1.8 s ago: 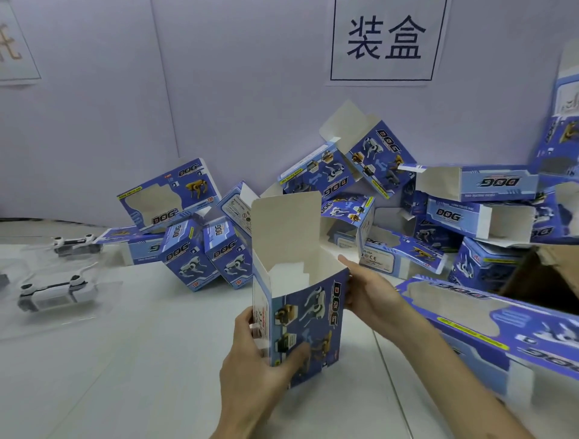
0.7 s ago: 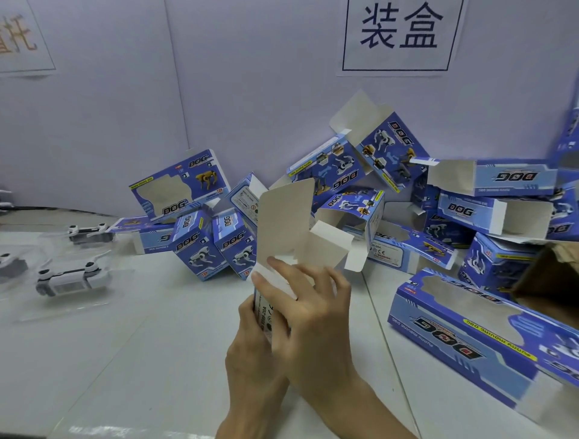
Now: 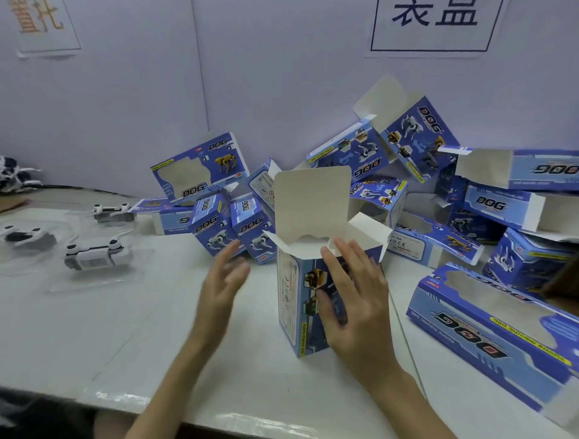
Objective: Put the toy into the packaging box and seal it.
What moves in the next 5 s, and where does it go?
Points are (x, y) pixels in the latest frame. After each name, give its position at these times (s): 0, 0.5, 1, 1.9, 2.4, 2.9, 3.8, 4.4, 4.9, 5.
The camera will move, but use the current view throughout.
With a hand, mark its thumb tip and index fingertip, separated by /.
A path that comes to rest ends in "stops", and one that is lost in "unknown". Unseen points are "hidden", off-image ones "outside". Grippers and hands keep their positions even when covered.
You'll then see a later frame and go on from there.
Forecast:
blue DOG box with orange robot dog on lid: (324, 291) (322, 289) (412, 225) hidden hidden hidden (271, 270) (259, 264) (297, 281) (297, 282)
white and black robot dog in clear tray: (97, 257) (111, 264) (279, 308) hidden hidden (352, 314) (360, 301) (392, 319) (372, 316) (372, 308)
left hand: (254, 267)/(244, 241) (158, 273)/(147, 258) (333, 356)/(333, 318) unknown
right hand: (321, 285)/(330, 246) (320, 286)/(332, 250) (414, 262)/(409, 253) unknown

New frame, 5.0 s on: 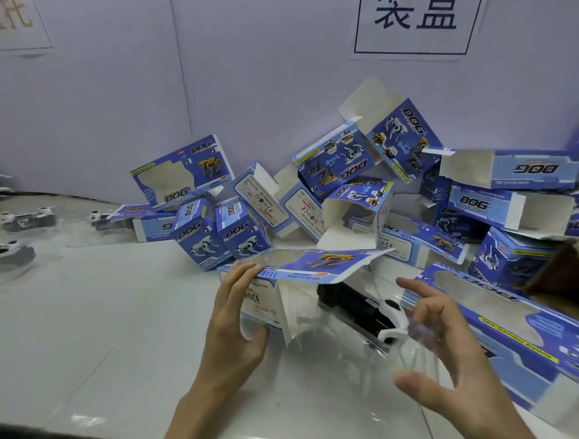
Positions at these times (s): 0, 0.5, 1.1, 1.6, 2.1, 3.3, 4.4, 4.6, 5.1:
blue DOG box with orange robot dog on lid: (285, 290) (291, 284) (322, 297) (332, 306) (344, 330) (358, 326) (358, 330) stops
white and black robot dog in clear tray: (362, 312) (347, 281) (318, 255) (322, 263) (321, 272) hidden hidden hidden hidden
left hand: (268, 318)/(259, 262) (283, 319)/(256, 262) (287, 304)/(269, 262) (314, 349)/(289, 272) (320, 365)/(304, 284) (424, 325)/(395, 251) (405, 340)/(389, 266) stops
right hand: (392, 385)/(403, 321) (450, 313)/(469, 285) (388, 347)/(391, 339) (404, 342)/(402, 334) (322, 298)/(314, 261) (430, 274)/(423, 243) (416, 147)/(389, 143) (325, 127)/(319, 168) (296, 152)/(347, 182)

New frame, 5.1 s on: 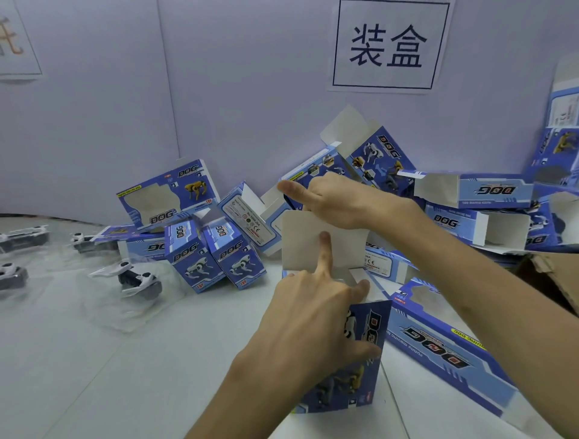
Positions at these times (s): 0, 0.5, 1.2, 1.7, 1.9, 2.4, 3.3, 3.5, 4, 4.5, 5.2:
blue DOG box with orange robot dog on lid: (339, 346) (339, 345) (338, 342) (343, 339) (340, 337) (335, 336) (335, 332) (337, 338) (335, 340) (333, 336) (382, 306)
left hand: (383, 349)/(369, 281) (385, 349)/(368, 282) (375, 340)/(371, 265) (362, 338)/(364, 308) (358, 364)/(370, 328) (352, 373)/(357, 371) (343, 356)/(356, 353) (332, 319)/(342, 308) (314, 301)/(320, 287) (308, 293)/(279, 254) (370, 378)/(390, 338)
right hand: (280, 180)/(327, 207) (276, 216)/(329, 229) (311, 215)/(318, 231) (339, 287)/(311, 271) (339, 292)/(315, 278) (340, 298)/(319, 287) (369, 302)/(366, 298) (372, 312)/(362, 290) (368, 306)/(354, 289) (363, 305)/(351, 285) (441, 315)/(409, 308)

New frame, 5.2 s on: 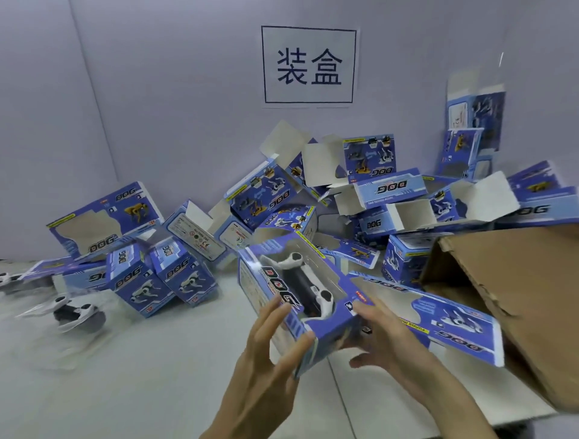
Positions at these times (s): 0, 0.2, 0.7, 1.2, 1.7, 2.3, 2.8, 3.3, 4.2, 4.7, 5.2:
blue DOG box with orange robot dog on lid: (303, 299) (347, 291) outside hidden hidden hidden hidden hidden hidden hidden hidden
white and black robot dog in clear tray: (300, 288) (344, 280) hidden hidden hidden hidden hidden hidden hidden hidden hidden
blue DOG box with white robot dog on lid: (412, 317) (412, 317) (412, 317) (330, 317) (284, 329) (305, 318) (296, 334) (306, 320) (272, 218) (255, 260) (195, 292)
white and black robot dog in clear tray: (77, 316) (77, 316) (77, 316) (77, 316) (77, 316) (77, 316) (77, 316) (77, 316) (272, 328) (292, 325) (292, 325)
left hand: (306, 365)/(312, 325) (301, 373)/(282, 302) (307, 368)/(287, 312) (315, 379)/(286, 319) (285, 354)/(247, 309) (287, 352)/(267, 306) (246, 336)/(253, 338) (130, 314)/(117, 299) (316, 342)/(316, 336) (162, 261)/(235, 268) (177, 312)/(216, 297)
right hand: (352, 298)/(335, 298) (394, 310)/(379, 311) (424, 300)/(427, 280) (386, 338)/(383, 331) (352, 302)/(369, 268) (350, 322)/(348, 317) (350, 336)/(334, 329) (354, 336)/(343, 330) (327, 237)/(319, 233) (319, 258)/(310, 247) (298, 362)/(308, 290)

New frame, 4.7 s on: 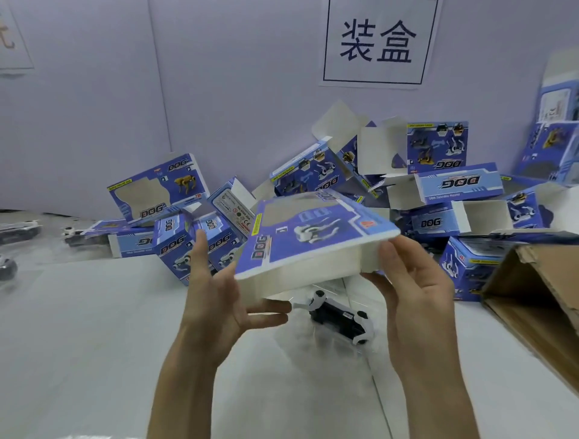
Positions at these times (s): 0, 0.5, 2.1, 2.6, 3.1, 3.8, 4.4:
blue DOG box with white robot dog on lid: (308, 240) (238, 266) (239, 267) (232, 271) (226, 275) (287, 296) (318, 291)
white and black robot dog in clear tray: (338, 319) (338, 319) (328, 281) (316, 284) (305, 288) (255, 271) hidden
left hand: (211, 227)/(282, 246) (218, 284)/(256, 275) (217, 285)/(254, 284) unknown
right hand: (382, 247)/(371, 233) (341, 359)/(356, 282) (341, 355)/(358, 278) unknown

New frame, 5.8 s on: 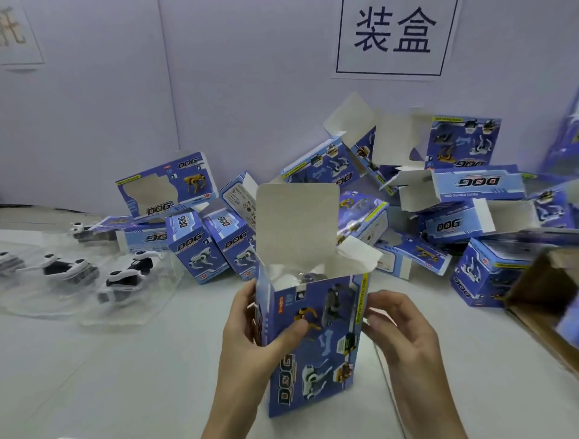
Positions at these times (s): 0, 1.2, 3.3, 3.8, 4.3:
blue DOG box with white robot dog on lid: (312, 335) (316, 345) (337, 332) (339, 335) (339, 339)
white and black robot dog in clear tray: (309, 276) hidden (326, 271) hidden hidden
left hand: (311, 314)/(271, 275) (296, 296)/(286, 265) (399, 326)/(363, 269) (397, 342)/(362, 283) (396, 349)/(363, 284)
right hand: (367, 317)/(363, 304) (291, 268)/(313, 285) (387, 189)/(357, 192) (283, 176)/(303, 200) (276, 194)/(329, 215)

